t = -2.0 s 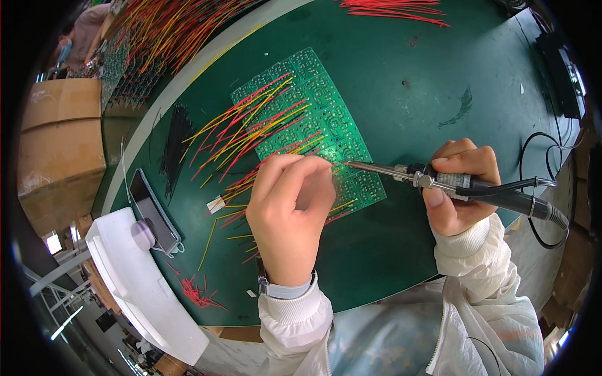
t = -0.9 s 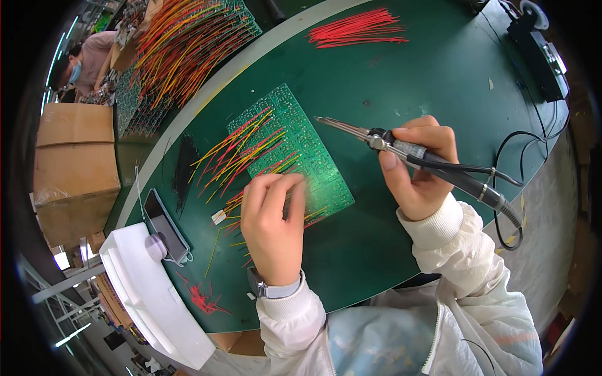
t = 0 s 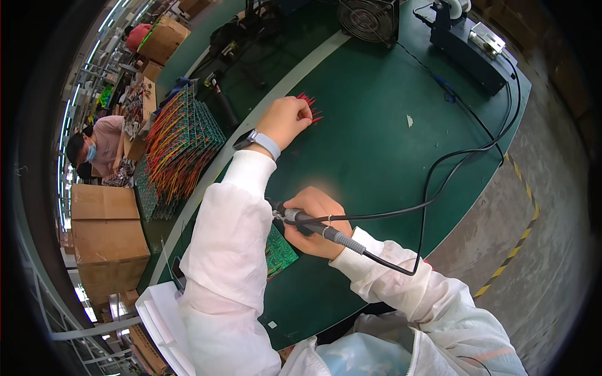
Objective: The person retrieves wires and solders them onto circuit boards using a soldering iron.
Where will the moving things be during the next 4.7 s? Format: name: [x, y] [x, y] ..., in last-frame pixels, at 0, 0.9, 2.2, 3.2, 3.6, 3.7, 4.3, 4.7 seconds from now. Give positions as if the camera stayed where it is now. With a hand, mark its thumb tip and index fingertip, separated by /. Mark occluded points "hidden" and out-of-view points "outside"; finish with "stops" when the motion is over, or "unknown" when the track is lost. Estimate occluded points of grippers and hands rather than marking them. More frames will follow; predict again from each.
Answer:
soldering iron: [299, 219] [318, 212] [339, 260] [338, 265] [337, 264] [338, 265] [342, 261] [348, 248]
long red wire: [309, 107] [272, 263] [290, 257] [290, 257] [291, 256] [291, 257] [291, 254] [283, 262]
left hand: [306, 122]/[304, 117] [263, 267]/[262, 265] [283, 265]/[275, 261] [280, 264]/[277, 260] [280, 263]/[277, 260] [280, 263]/[276, 261] [286, 264]/[278, 261] [288, 263]/[283, 262]
right hand: [291, 220]/[292, 207] [304, 218]/[309, 203] [325, 271]/[336, 248] [325, 273]/[332, 253] [325, 273]/[332, 252] [325, 274]/[333, 253] [329, 271]/[339, 249] [335, 255]/[349, 236]

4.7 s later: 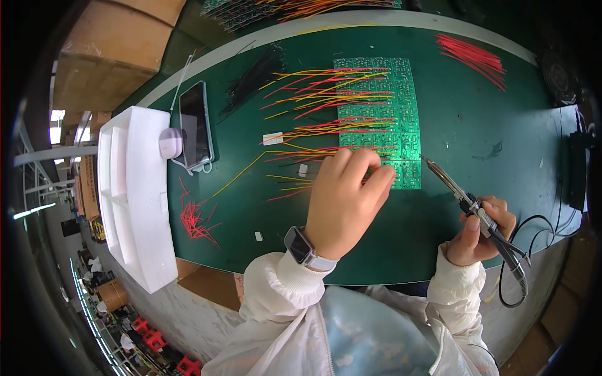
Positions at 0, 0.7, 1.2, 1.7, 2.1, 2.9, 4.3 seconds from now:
soldering iron: [483, 218] [481, 211] [478, 204] [488, 153] [488, 114] [483, 110] [480, 110]
long red wire: [378, 174] [355, 178] stops
short red wire: hidden hidden [289, 184] [347, 121] [390, 77] stops
left hand: [382, 180]/[386, 176] [220, 206]/[215, 207] [284, 189]/[278, 187] [368, 86]/[365, 82] [380, 78]/[378, 73] [381, 79]/[381, 73] [382, 78]/[383, 72]
right hand: [469, 216]/[486, 207] [466, 203]/[478, 196] [465, 194]/[477, 189] [469, 142]/[486, 139] [466, 104]/[483, 100] [461, 100]/[475, 95] [457, 100]/[472, 95]

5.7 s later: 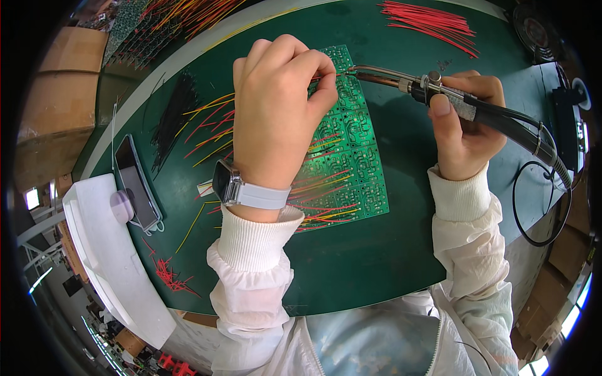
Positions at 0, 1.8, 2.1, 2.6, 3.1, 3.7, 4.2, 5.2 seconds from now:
soldering iron: [457, 103] [463, 105] [475, 103] [483, 89] [478, 84] [474, 101] [481, 117] [470, 133]
short red wire: hidden hidden hidden hidden hidden [261, 230] [330, 86] [338, 109]
right hand: [426, 98]/[447, 82] [432, 100]/[453, 85] [446, 93]/[464, 83] [470, 82]/[481, 76] [458, 77]/[469, 70] [453, 93]/[468, 84] [455, 107]/[470, 97] [453, 131]/[467, 108]

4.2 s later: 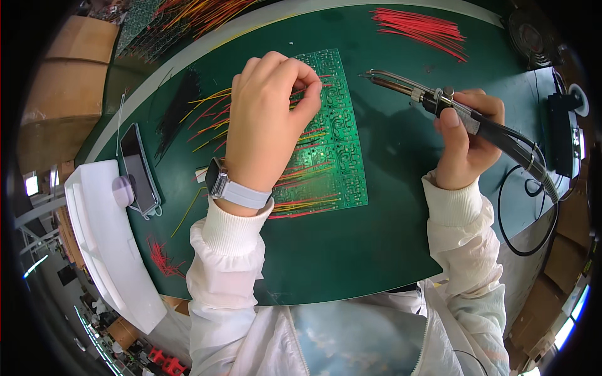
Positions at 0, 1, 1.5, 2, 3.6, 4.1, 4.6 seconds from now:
soldering iron: [465, 117] [452, 131] [448, 131] [447, 133] [446, 138] stops
short red wire: [323, 86] [329, 107] stops
left hand: [311, 87]/[306, 83] [315, 110]/[316, 104] stops
right hand: [439, 107]/[455, 98] [435, 128]/[451, 108] [423, 130]/[444, 110] [421, 132]/[442, 113] [418, 137]/[442, 115] stops

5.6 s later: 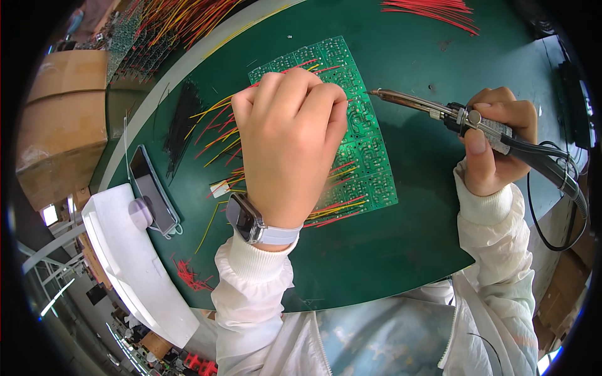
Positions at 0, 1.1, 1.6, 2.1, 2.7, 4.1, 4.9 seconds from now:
soldering iron: [489, 131] [489, 101] [500, 159] [497, 182] [489, 214] [487, 220] hidden
short red wire: [347, 101] hidden [328, 106] stops
short red wire: hidden [211, 273] [302, 257] [317, 259] [337, 260] [363, 169] [363, 169]
left hand: [333, 106]/[336, 101] [207, 278]/[201, 274] [290, 263]/[284, 264] [314, 243]/[307, 242] [325, 260]/[323, 262] [350, 176]/[345, 169] [346, 176]/[343, 169]
right hand: [463, 132]/[485, 107] [469, 94]/[484, 81] [482, 155]/[501, 140] [479, 181]/[502, 167] [460, 206]/[489, 190] [458, 228]/[489, 202] unknown

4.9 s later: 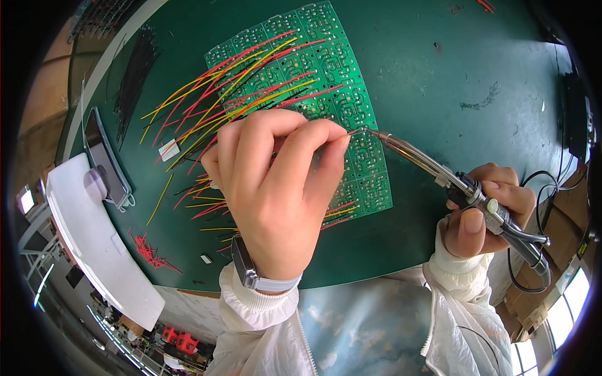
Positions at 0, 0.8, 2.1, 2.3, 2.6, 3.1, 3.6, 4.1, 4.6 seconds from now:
short red wire: [351, 133] [348, 134] [346, 134] [348, 133] [350, 132] [348, 133] [352, 132] [355, 130] [336, 142]

